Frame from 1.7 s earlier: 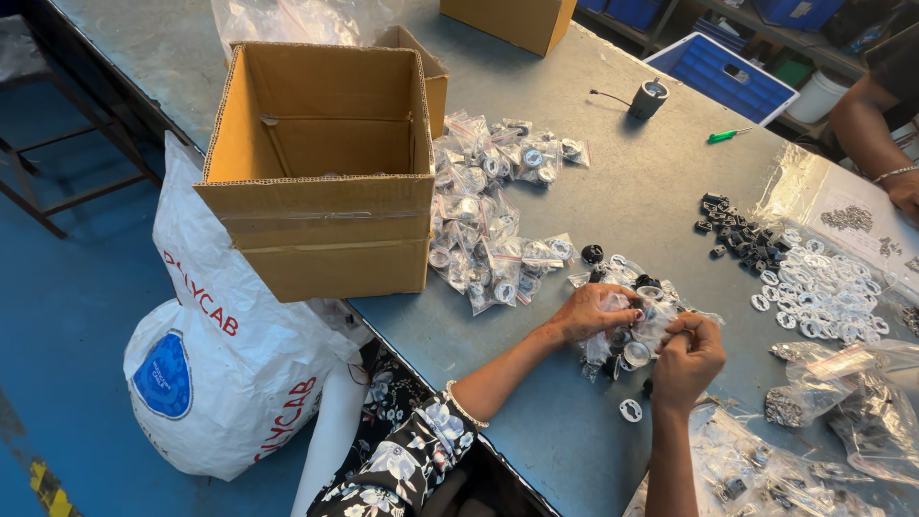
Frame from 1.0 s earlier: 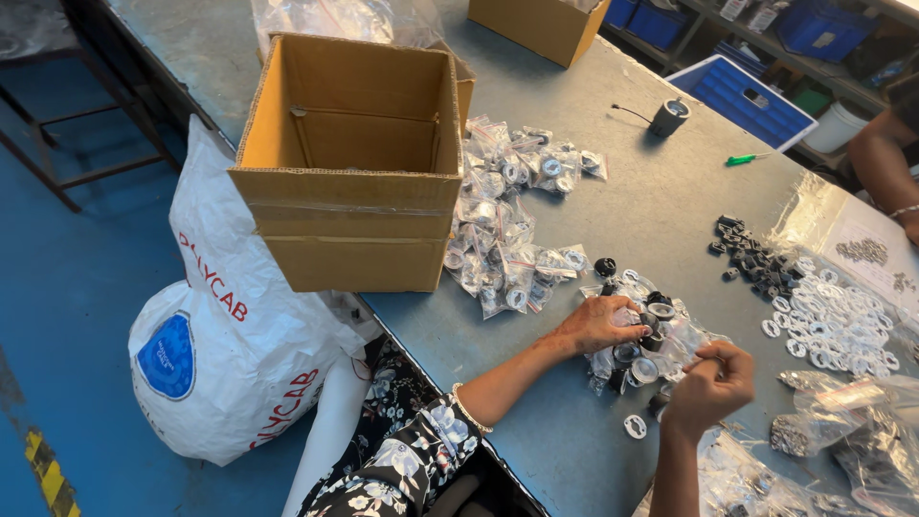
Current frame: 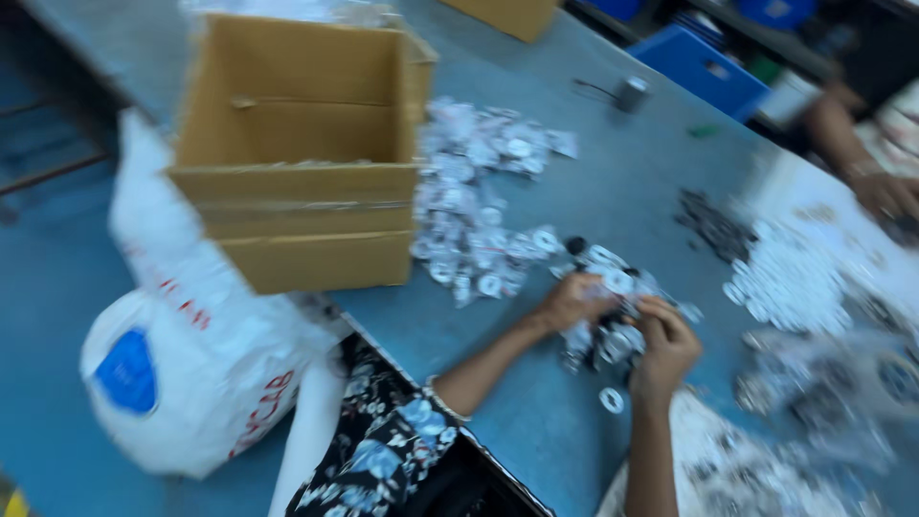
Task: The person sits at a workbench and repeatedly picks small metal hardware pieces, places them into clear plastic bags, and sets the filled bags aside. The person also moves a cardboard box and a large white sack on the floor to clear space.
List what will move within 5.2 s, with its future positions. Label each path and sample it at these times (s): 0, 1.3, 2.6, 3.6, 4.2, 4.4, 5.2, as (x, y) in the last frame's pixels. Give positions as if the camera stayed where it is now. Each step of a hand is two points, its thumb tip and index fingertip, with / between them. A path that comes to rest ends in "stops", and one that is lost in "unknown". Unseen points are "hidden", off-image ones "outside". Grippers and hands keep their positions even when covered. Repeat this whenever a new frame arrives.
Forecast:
crumpled wad of empty clear bags: (592, 292) (567, 281) (573, 276) (492, 213) (561, 256) (557, 259) (563, 268)
small clear zip bag of parts: (538, 244) (538, 244) (538, 244) (530, 240) (610, 271) (606, 282) (585, 307)
left hand: (616, 302)/(612, 304) (561, 246)/(571, 267) (587, 266)/(588, 280) (501, 195)/(514, 201) (584, 277)/(575, 262) (582, 278)/(582, 279) (592, 289)/(586, 294)
right hand: (649, 310)/(643, 308) (582, 313)/(578, 276) (569, 311)/(574, 302) (539, 263)/(536, 222) (627, 291)/(639, 286) (623, 294)/(635, 293) (587, 302)/(593, 289)

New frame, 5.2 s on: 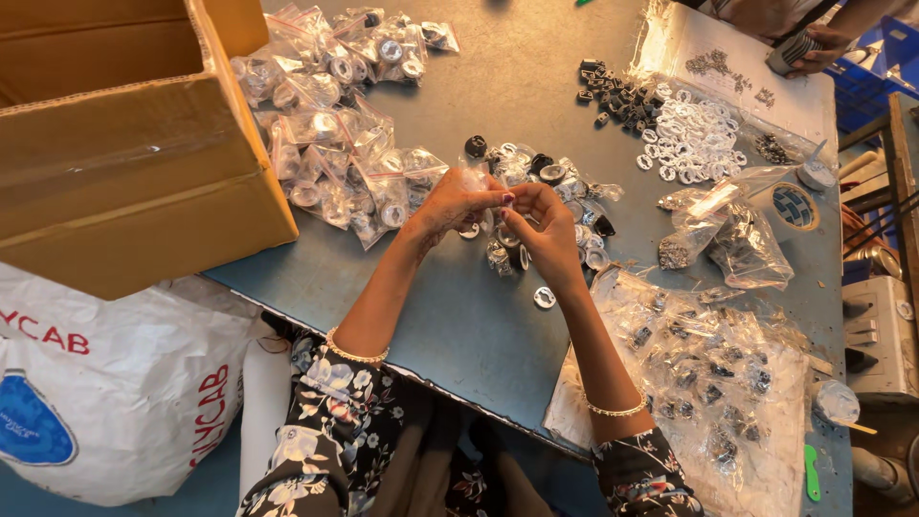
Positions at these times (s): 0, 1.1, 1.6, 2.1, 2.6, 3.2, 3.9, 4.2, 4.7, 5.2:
crumpled wad of empty clear bags: (474, 181) (488, 191) (477, 178) (487, 191) (495, 196) (468, 174) stops
small clear zip bag of parts: (505, 218) (512, 219) (529, 191) (513, 217) (515, 218) (513, 195) (529, 189) (522, 193) (540, 199) (518, 191)
left hand: (509, 197)/(504, 204) (517, 196)/(506, 206) (506, 186)/(497, 190) (521, 200)/(513, 204) (510, 206)/(500, 200) (489, 174)/(486, 179) (506, 191)/(502, 181) (500, 189)/(498, 187) (495, 190)/(473, 184) (501, 182)/(484, 170)
right hand: (506, 212)/(510, 196) (517, 204)/(515, 202) (552, 190)/(550, 192) (519, 203)/(517, 199) (517, 208)/(524, 204) (537, 191)/(537, 188) (559, 189)/(553, 191) (548, 193)/(545, 193) (581, 183)/(578, 186) (565, 196)/(557, 200)

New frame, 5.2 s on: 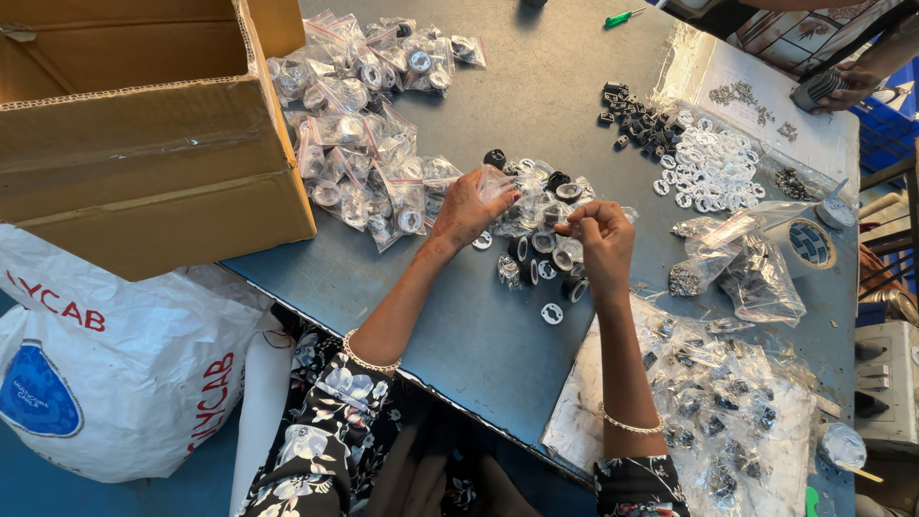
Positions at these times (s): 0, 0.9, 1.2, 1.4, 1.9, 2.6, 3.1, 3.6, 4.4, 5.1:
crumpled wad of empty clear bags: (491, 187) (446, 167) (444, 164) (447, 165) (448, 162) (431, 152) (481, 178) (503, 202) (501, 196) (513, 208)
small clear zip bag of parts: (438, 175) hidden hidden hidden (442, 173) (450, 149) (539, 197) (531, 229) (533, 235) (538, 235)
left hand: (518, 195)/(502, 183) (452, 186)/(437, 166) (456, 180)/(437, 168) (449, 191)/(433, 166) (456, 190)/(441, 166) (460, 138)/(456, 146) (508, 181)/(511, 182) (531, 212)/(534, 209) (526, 215)/(523, 214) (534, 220)/(530, 224)
right hand: (581, 213)/(572, 216) (584, 215)/(568, 213) (588, 209)/(579, 206) (578, 207)/(594, 199) (574, 205)/(579, 199) (558, 208)/(561, 205) (547, 210)/(539, 207) (537, 217)/(549, 219) (542, 216)/(541, 221) (549, 216)/(539, 228)

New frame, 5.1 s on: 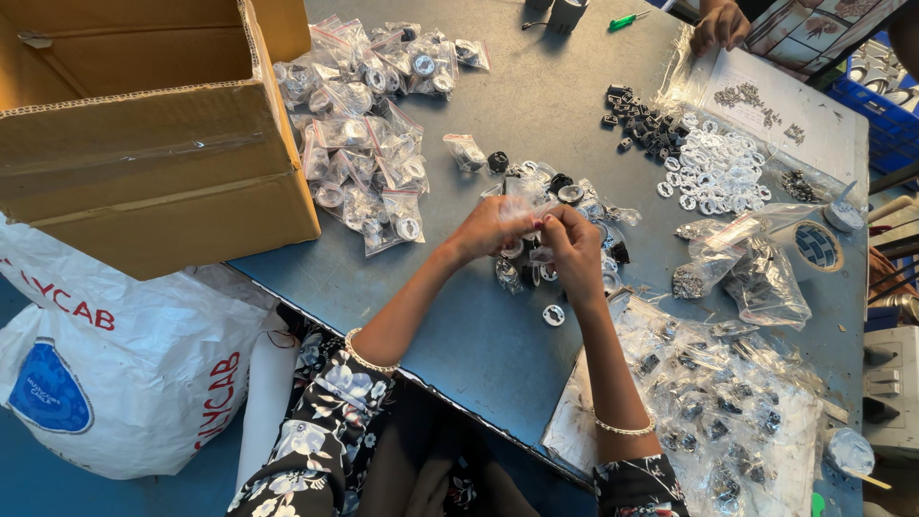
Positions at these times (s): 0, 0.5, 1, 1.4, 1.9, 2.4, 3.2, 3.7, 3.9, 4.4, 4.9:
crumpled wad of empty clear bags: (514, 210) (519, 209) (507, 198) (495, 188) (495, 193) (491, 190) (501, 202) (501, 198) (497, 195) (527, 246) (491, 264)
small clear zip bag of parts: (538, 237) (537, 226) (538, 212) (542, 211) (544, 214) (545, 207) (546, 219) (566, 226) (575, 224) hidden hidden
left hand: (535, 221)/(531, 226) (534, 218)/(517, 219) (523, 207)/(518, 185) (518, 200)/(526, 191) (520, 204)/(517, 196) (508, 204)/(501, 187) (520, 216)/(518, 197) (517, 214)/(515, 196) (524, 205)/(513, 193) (540, 248)/(537, 222) (477, 235)/(525, 228)
right hand: (550, 217)/(540, 230) (546, 222)/(545, 234) (549, 227)/(545, 238) (566, 204)/(552, 219) (572, 209)/(569, 209) (580, 204)/(574, 210) (549, 222)/(562, 214) (589, 214)/(577, 209) (598, 219)/(584, 223) (521, 233)/(524, 231) (490, 249)/(489, 236)

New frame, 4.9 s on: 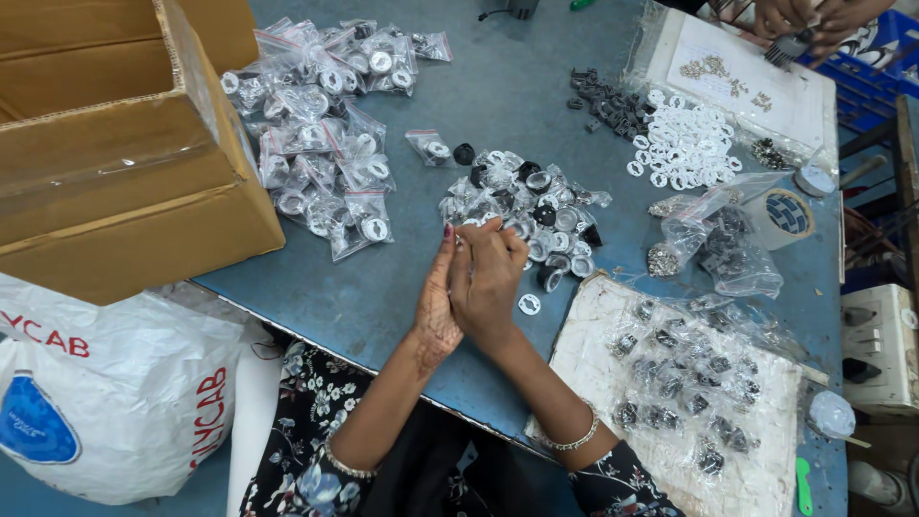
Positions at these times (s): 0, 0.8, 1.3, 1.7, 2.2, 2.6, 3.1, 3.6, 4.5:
crumpled wad of empty clear bags: (462, 261) (391, 289) (325, 268) (345, 271) (373, 277) (396, 283) (401, 287) (397, 288) (405, 296)
small clear zip bag of parts: (369, 217) (369, 217) (371, 227) (401, 254) (429, 267) (413, 273) (416, 268) stops
left hand: (446, 233)/(496, 222) (392, 259)/(403, 301) (327, 239)/(351, 255) (374, 259)/(373, 240) (410, 278)/(416, 279) (430, 284)/(422, 283) (431, 290)/(424, 289) (430, 285)/(421, 282) (423, 291)/(414, 284)
right hand: (459, 247)/(457, 233) (429, 270)/(430, 242) (384, 260)/(376, 205) (423, 266)/(415, 239) (449, 272)/(449, 243) (429, 285)/(429, 286) (437, 279)/(434, 285) (445, 275)/(437, 285) (440, 286)/(447, 291)

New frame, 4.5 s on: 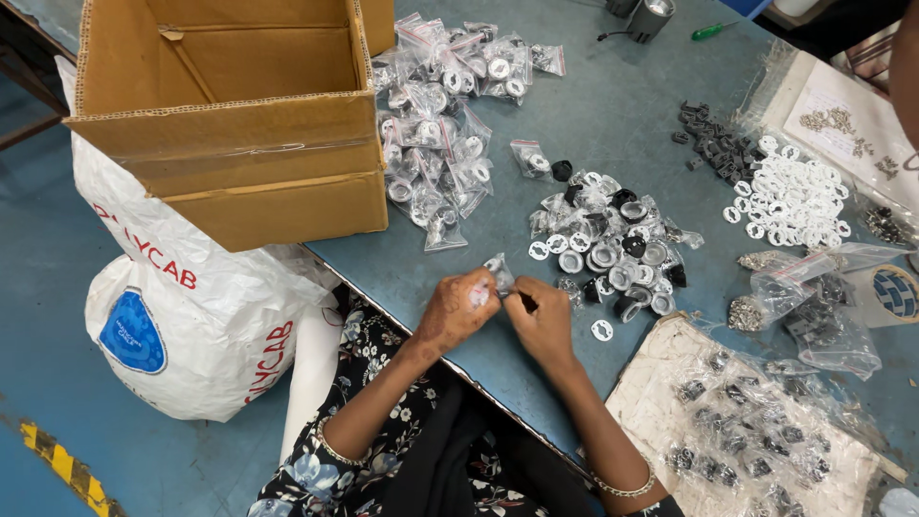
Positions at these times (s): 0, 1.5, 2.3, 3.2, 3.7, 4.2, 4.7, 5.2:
crumpled wad of empty clear bags: (478, 296) (444, 274) (465, 269) (523, 222) (528, 229) (467, 211) (419, 246) (449, 263)
small clear zip bag of parts: (500, 274) (493, 275) (517, 268) (591, 237) (602, 245) hidden hidden hidden
small clear zip bag of parts: (444, 231) (444, 231) (444, 231) (444, 231) (444, 231) (442, 231) (440, 231) (491, 261)
left hand: (497, 294)/(489, 286) (473, 270)/(466, 265) (495, 275)/(488, 265) (551, 233)/(549, 219) (554, 237)/(551, 221) (494, 202)/(491, 192) (437, 250)/(417, 235) (477, 268)/(475, 272)
right hand: (513, 293)/(517, 299) (523, 273)/(513, 274) (547, 262)/(543, 265) (629, 247)/(625, 247) (614, 251)/(616, 251) (633, 258)/(612, 252) (595, 260)/(586, 261) (508, 289)/(500, 281)

